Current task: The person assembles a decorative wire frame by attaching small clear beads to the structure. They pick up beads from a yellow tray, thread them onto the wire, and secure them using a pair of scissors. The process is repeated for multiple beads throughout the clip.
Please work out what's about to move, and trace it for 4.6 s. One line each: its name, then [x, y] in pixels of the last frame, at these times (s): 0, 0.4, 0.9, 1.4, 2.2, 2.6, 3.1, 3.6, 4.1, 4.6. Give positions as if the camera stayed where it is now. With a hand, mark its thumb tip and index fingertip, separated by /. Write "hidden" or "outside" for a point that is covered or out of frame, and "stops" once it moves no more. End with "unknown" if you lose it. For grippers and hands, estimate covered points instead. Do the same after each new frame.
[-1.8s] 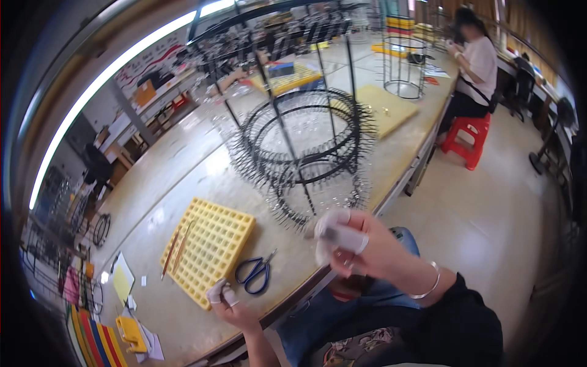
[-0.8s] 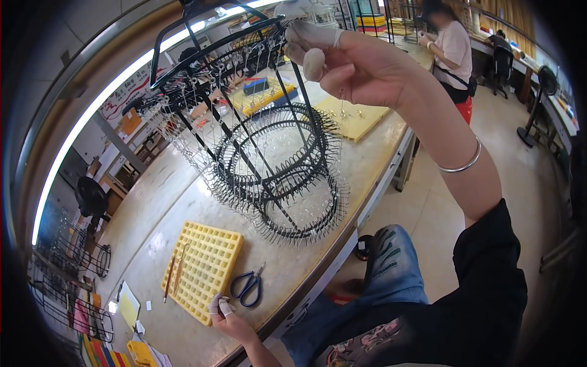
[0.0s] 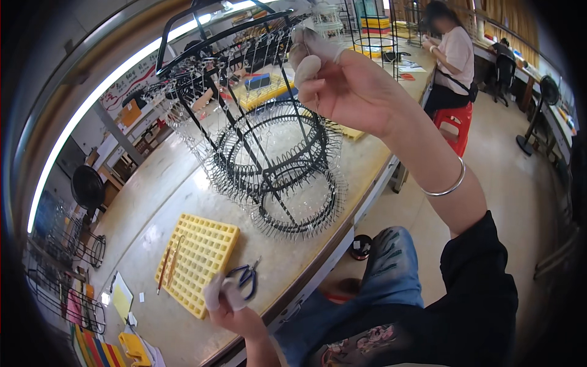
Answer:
thin silver beaded chain: [306, 92] [310, 143] [312, 160] [306, 168] [280, 184] [281, 196] [282, 206] [285, 218] [285, 224] [286, 225]
left hand: [230, 285]/[221, 277] [318, 201]/[307, 180] [316, 197]/[311, 186] [304, 200]/[299, 190] [268, 196]/[265, 190] [282, 212]/[278, 206] [266, 225]/[261, 218] [259, 244]/[258, 230] [251, 257]/[256, 246] [257, 254]/[266, 241]
right hand: [312, 36]/[294, 37] [323, 78]/[302, 74] [321, 105]/[304, 98] [319, 103]/[304, 96] [301, 186]/[296, 174] [296, 201]/[291, 191] [289, 208]/[288, 204] [295, 207]/[288, 209] [295, 213]/[288, 213] [298, 215]/[291, 216]

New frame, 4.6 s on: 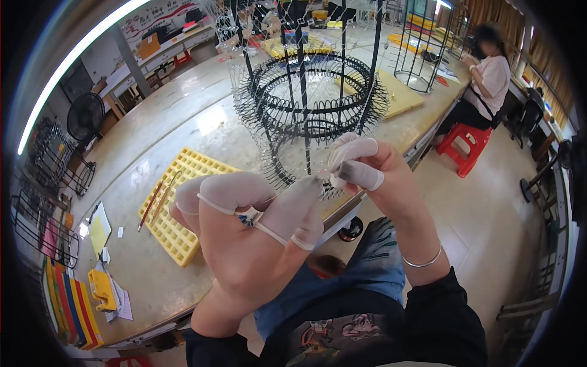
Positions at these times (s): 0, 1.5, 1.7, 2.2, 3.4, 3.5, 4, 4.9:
thin silver beaded chain: [327, 174] [323, 162] [325, 161] [326, 163] [321, 167] [322, 165] [321, 167] [322, 171]
left hand: [283, 202]/[307, 186] [304, 169]/[310, 159] [304, 169]/[310, 159] [314, 171]/[311, 166] [314, 182]/[312, 173] [314, 180]/[313, 171] [313, 183]/[311, 177] [317, 188]/[313, 182]

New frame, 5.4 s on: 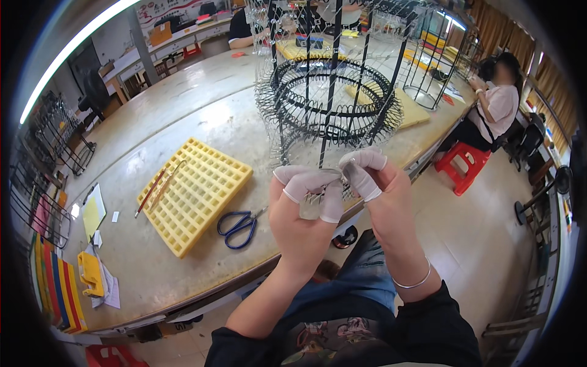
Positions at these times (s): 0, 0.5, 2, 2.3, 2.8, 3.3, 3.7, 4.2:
thin silver beaded chain: [341, 171] [345, 169] [361, 156] [365, 156] [361, 156] [347, 170] [347, 171] [342, 167]
left hand: [334, 186]/[331, 178] [338, 190]/[336, 178] [347, 182]/[341, 165] [351, 200]/[353, 172] [345, 178]/[343, 165] [339, 180]/[332, 171] [337, 185]/[336, 176] [335, 180]/[332, 167]
right hand: [346, 167]/[342, 163] [349, 164]/[349, 161] [372, 164]/[371, 161] [371, 160]/[365, 157] [371, 161]/[363, 155] [355, 163]/[354, 159] [351, 163]/[352, 162] [350, 166]/[350, 162]

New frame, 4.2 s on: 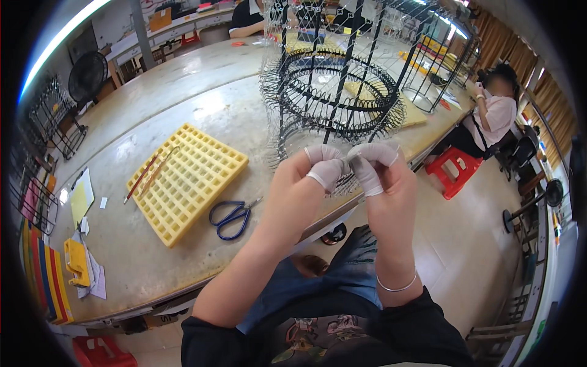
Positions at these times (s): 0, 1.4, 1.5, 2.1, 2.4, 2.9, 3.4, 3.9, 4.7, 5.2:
blue-handled scissors: [234, 217] [234, 217] [234, 217] [234, 217] [234, 217] [234, 217] [234, 217] [234, 217] [232, 215] [247, 245]
thin silver beaded chain: [347, 160] [347, 151] [350, 147] [334, 140] [339, 136] [330, 123] [325, 123] hidden hidden hidden
left hand: [339, 173]/[337, 159] [342, 164]/[340, 149] [341, 160]/[340, 146] [312, 162]/[319, 151] [312, 152]/[320, 144] [311, 154]/[318, 143] [309, 149]/[318, 140] [228, 214]/[229, 201] [229, 224]/[224, 215] [261, 249]/[264, 229]
right hand: [355, 159]/[355, 156] [355, 158]/[353, 153] [355, 158]/[354, 154] [345, 146]/[349, 143] [359, 144]/[361, 134] [351, 118]/[332, 81] [341, 117]/[320, 85] [374, 180]/[374, 161] [342, 164]/[351, 130] [307, 217]/[312, 192]

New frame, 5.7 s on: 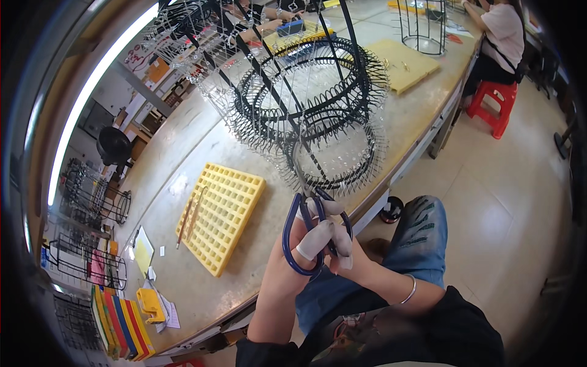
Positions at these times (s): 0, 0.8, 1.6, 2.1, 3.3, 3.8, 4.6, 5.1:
blue-handled scissors: [313, 228] [284, 248] [258, 235] [257, 244] stops
black wire rack with hooks: [301, 86] [301, 86] [301, 86] [301, 86] [301, 86] [306, 74] [299, 63] [309, 67]
left hand: [326, 223]/[336, 207] [299, 248]/[296, 231] [276, 244]/[282, 237] [276, 251]/[278, 242] [323, 228]/[322, 219] [319, 284]/[322, 276] [313, 298]/[315, 294] [312, 290]/[314, 283]
right hand: [312, 246]/[304, 217] [322, 252]/[318, 250] [327, 280]/[320, 279] [327, 287]/[319, 285] [424, 144]/[424, 124] [390, 59]/[390, 46] [353, 64]/[362, 52] [213, 177]/[203, 166]

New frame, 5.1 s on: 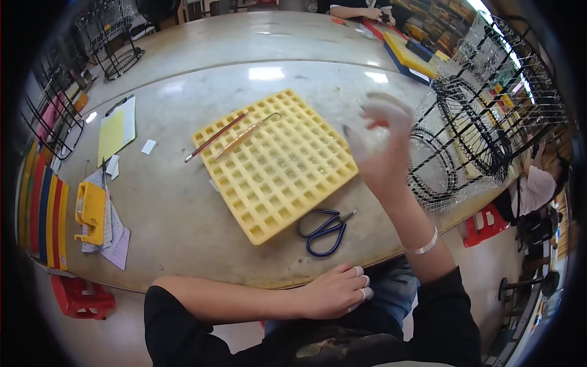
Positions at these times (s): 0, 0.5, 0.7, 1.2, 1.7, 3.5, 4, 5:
thin silver beaded chain: hidden [321, 136] [315, 136] [396, 155] [469, 261] [459, 262] [469, 250] hidden
left hand: [357, 301]/[365, 296] [357, 302]/[364, 296] [357, 296]/[364, 290] [424, 278]/[437, 273] [472, 267]/[473, 247] [467, 257]/[474, 248] [486, 234]/[496, 227] [467, 289]/[476, 287]
right hand: [358, 128]/[366, 110] [326, 128]/[323, 124] [319, 126]/[319, 124] [403, 149]/[400, 147] [467, 260]/[471, 255] [454, 275]/[451, 264] [449, 271]/[442, 264] [458, 284]/[449, 264]

